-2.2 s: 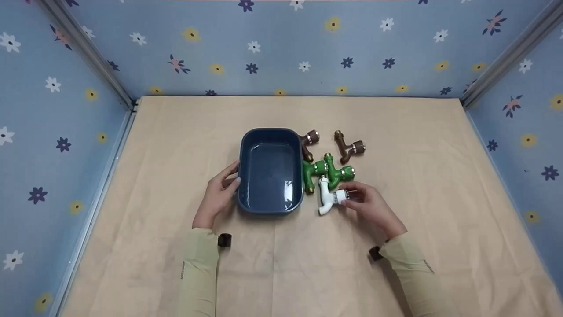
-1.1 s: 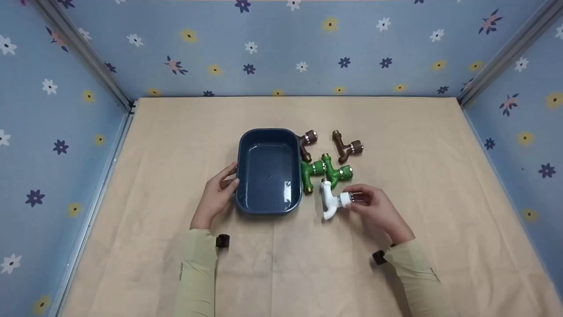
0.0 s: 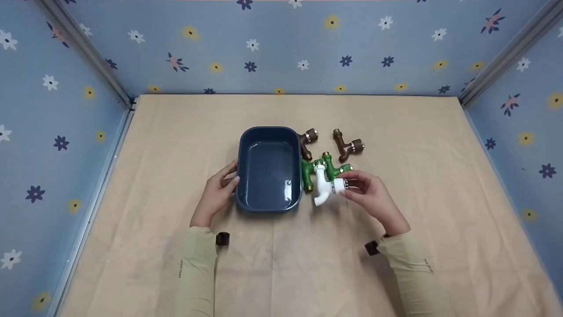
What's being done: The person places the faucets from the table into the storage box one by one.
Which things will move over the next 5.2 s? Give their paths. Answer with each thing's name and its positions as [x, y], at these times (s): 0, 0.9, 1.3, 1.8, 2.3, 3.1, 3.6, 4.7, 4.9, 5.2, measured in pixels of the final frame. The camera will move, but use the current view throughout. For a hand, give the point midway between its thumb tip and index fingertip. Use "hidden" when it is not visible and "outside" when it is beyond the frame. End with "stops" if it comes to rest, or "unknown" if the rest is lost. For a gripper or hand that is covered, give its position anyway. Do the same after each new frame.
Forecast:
white faucet: [326, 187] [308, 178] [294, 180] [287, 183] [280, 181] [269, 182] [263, 187] [260, 192] stops
right hand: [333, 181] [314, 173] [300, 175] [292, 177] [284, 175] [271, 176] [264, 180] [261, 185] stops

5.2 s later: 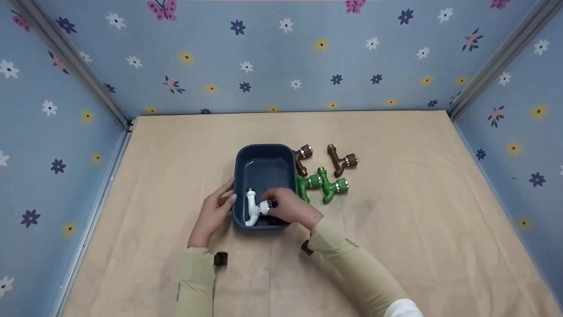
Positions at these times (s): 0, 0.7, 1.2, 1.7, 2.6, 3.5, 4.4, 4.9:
right hand: [258, 203] [261, 194] [258, 185] [261, 186] [291, 179] [320, 173] [343, 170] [349, 171]

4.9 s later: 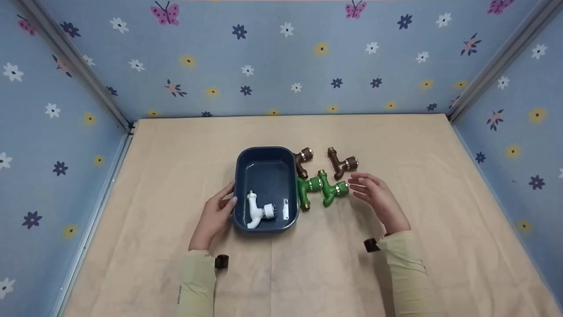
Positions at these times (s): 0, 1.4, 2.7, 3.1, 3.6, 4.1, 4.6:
right hand: [349, 174] [343, 177] [339, 177] [337, 180] [336, 183] stops

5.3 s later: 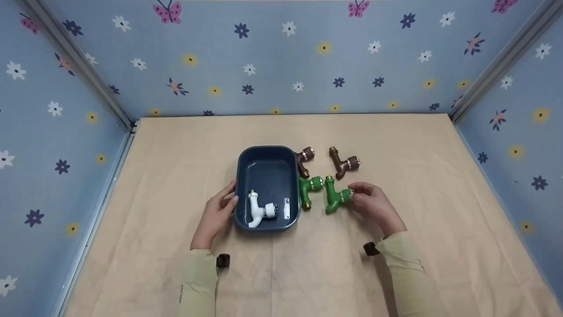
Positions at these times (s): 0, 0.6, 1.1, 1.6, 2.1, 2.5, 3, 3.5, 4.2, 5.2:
green faucet: [335, 197] [338, 197] [337, 195] [332, 192] [325, 191] [322, 189] [313, 187] [303, 187] [292, 188] [287, 186]
right hand: [343, 189] [346, 189] [345, 187] [340, 184] [333, 183] [330, 181] [320, 180] [309, 179] [299, 179] [293, 176]

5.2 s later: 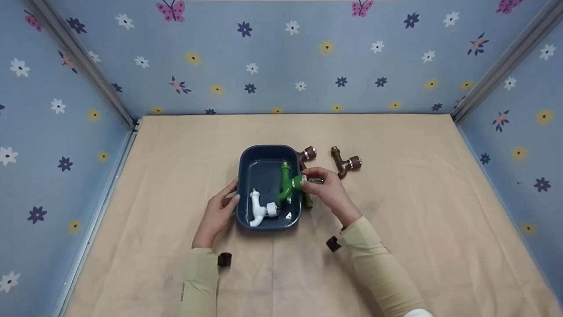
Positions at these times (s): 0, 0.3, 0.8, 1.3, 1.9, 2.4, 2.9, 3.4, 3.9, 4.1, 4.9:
green faucet: [289, 185] [284, 183] [278, 183] [271, 187] [267, 189] stops
right hand: [295, 175] [291, 173] [284, 174] [276, 177] [272, 178] [268, 179] [268, 177] [267, 175] [270, 167] stops

